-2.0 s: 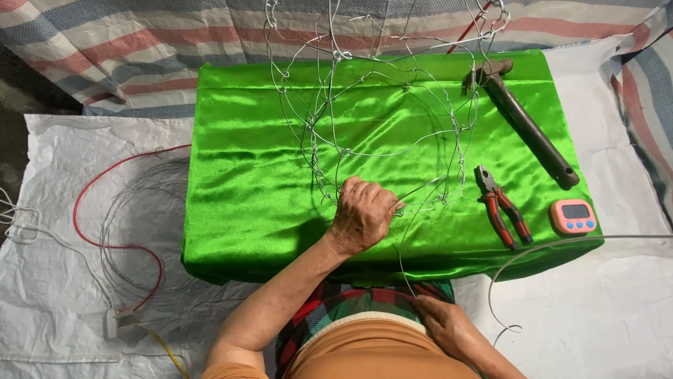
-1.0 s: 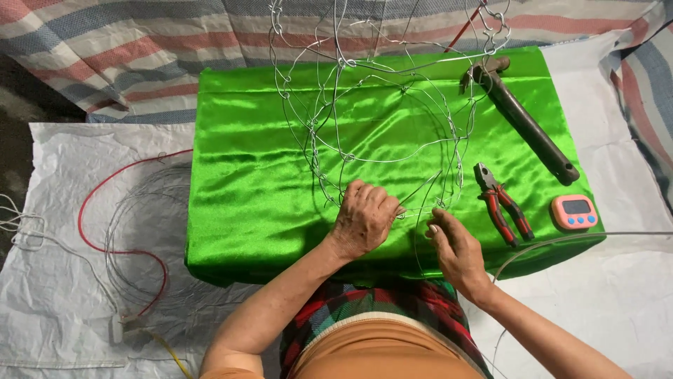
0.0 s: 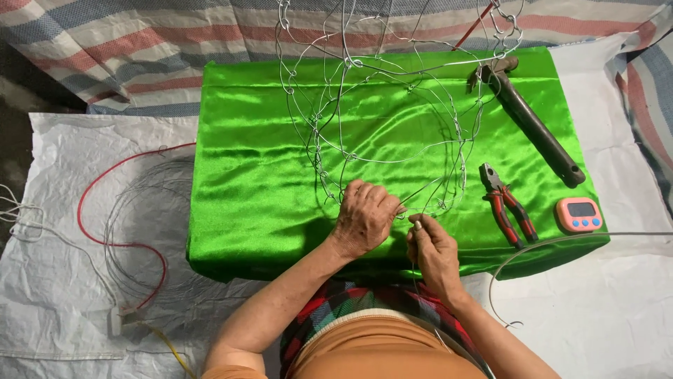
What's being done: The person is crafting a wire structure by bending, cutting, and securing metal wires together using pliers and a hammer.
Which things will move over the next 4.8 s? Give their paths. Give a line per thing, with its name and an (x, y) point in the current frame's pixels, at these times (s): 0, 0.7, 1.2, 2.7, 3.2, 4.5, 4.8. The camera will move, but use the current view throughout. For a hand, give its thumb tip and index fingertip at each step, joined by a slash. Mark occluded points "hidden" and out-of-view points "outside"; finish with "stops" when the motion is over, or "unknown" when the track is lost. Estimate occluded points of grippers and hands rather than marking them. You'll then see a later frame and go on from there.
long metal wire strand: (416, 288) (384, 264) (375, 272) (398, 281) (464, 333) (497, 337) (487, 325)
right hand: (418, 226)/(408, 220) (382, 276)/(376, 273) (373, 285)/(365, 278) (419, 214)/(409, 214) (410, 223)/(402, 224) (395, 260)/(393, 275) (407, 227)/(400, 211)

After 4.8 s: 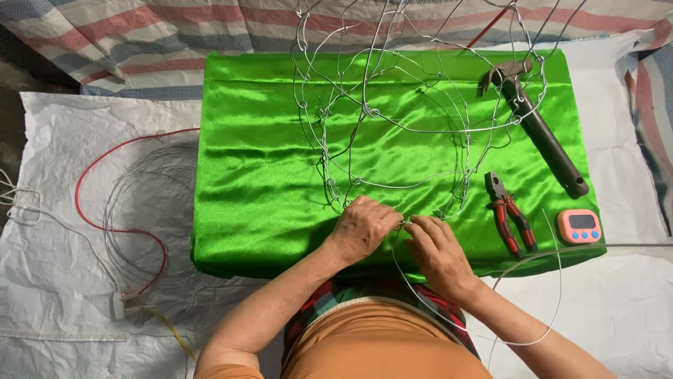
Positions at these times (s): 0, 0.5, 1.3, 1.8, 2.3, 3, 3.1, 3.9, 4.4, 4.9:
long metal wire strand: (484, 337) (489, 327) (540, 224) (526, 156) (537, 238) (531, 241) (530, 238) (527, 255) (534, 242) (545, 189)
left hand: (398, 215)/(399, 217) (397, 213)/(394, 218) (392, 212)/(393, 215) (388, 209)/(388, 214) (395, 224)/(406, 208) (409, 223)/(406, 216) (407, 221)/(404, 216) (403, 225)/(396, 216) (418, 213)/(408, 207) (408, 225)/(400, 231)
right hand: (410, 236)/(404, 222) (402, 240)/(394, 231) (395, 222)/(395, 219) (398, 210)/(399, 209) (419, 220)/(411, 217) (406, 228)/(404, 211) (414, 229)/(412, 208) (429, 231)/(415, 223) (424, 230)/(415, 221) (452, 211)/(432, 216)

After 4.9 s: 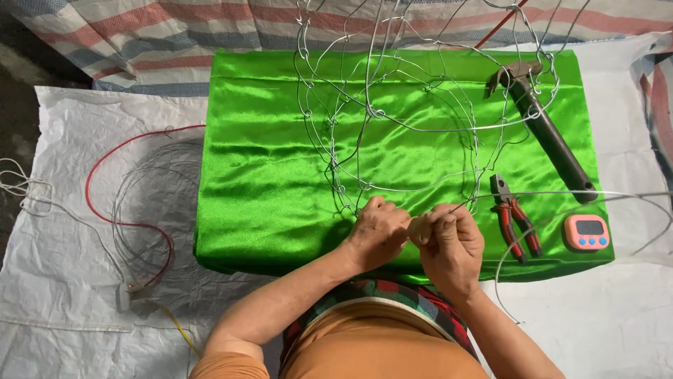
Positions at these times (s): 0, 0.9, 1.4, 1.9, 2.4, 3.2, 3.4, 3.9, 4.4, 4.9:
cylindrical wire frame: (412, 116) (410, 126) (403, 122) (400, 125) (403, 124) (410, 123) (411, 125) (407, 129) (412, 132) (415, 139)
long metal wire strand: (547, 193) (531, 133) (541, 198) (542, 219) (583, 202) (597, 158) (591, 160) (613, 201) (602, 254) (617, 181)
left hand: (409, 226)/(401, 232) (406, 230)/(398, 235) (408, 234)/(409, 224) (409, 238)/(417, 224) (415, 241)/(417, 232) (422, 263)/(432, 238) (434, 288)/(449, 254) (414, 279)/(426, 280) (404, 286)/(413, 288) (402, 290)/(408, 290)
right hand: (452, 213)/(431, 218) (434, 225)/(419, 233) (425, 235)/(406, 222) (550, 223)/(579, 189) outside/(644, 166) (626, 121)/(625, 71) (614, 130)/(616, 83) (655, 196)/outside outside/(672, 142) outside/(666, 116)

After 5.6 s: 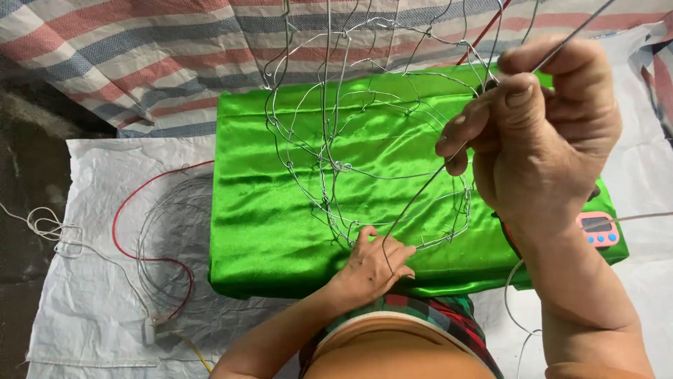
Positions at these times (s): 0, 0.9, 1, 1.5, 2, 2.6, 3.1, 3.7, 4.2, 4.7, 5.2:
cylindrical wire frame: (381, 143) (397, 145) (395, 146) (397, 136) (397, 134) (384, 133) (388, 133) (386, 133) stops
long metal wire strand: (463, 147) (478, 140) (473, 131) (474, 122) (485, 111) (507, 101) (554, 89) (556, 92) (527, 117) (515, 123) (493, 98)
left hand: (412, 269)/(414, 249) (411, 259)/(404, 260) (411, 260)/(403, 261) (427, 246)/(419, 215) (439, 235)/(415, 236) (429, 216)/(405, 221) (430, 219)/(409, 223) (426, 227)/(411, 217) (424, 229)/(413, 215) (426, 230)/(412, 221) (429, 232)/(420, 215)
right hand: (521, 85)/(511, 61) outside/(567, 26) outside/(559, 19) outside outside (575, 45)/outside outside (649, 72)/(659, 63) (480, 190)/(480, 175) (466, 174)/(463, 168) (452, 177)/(449, 157)

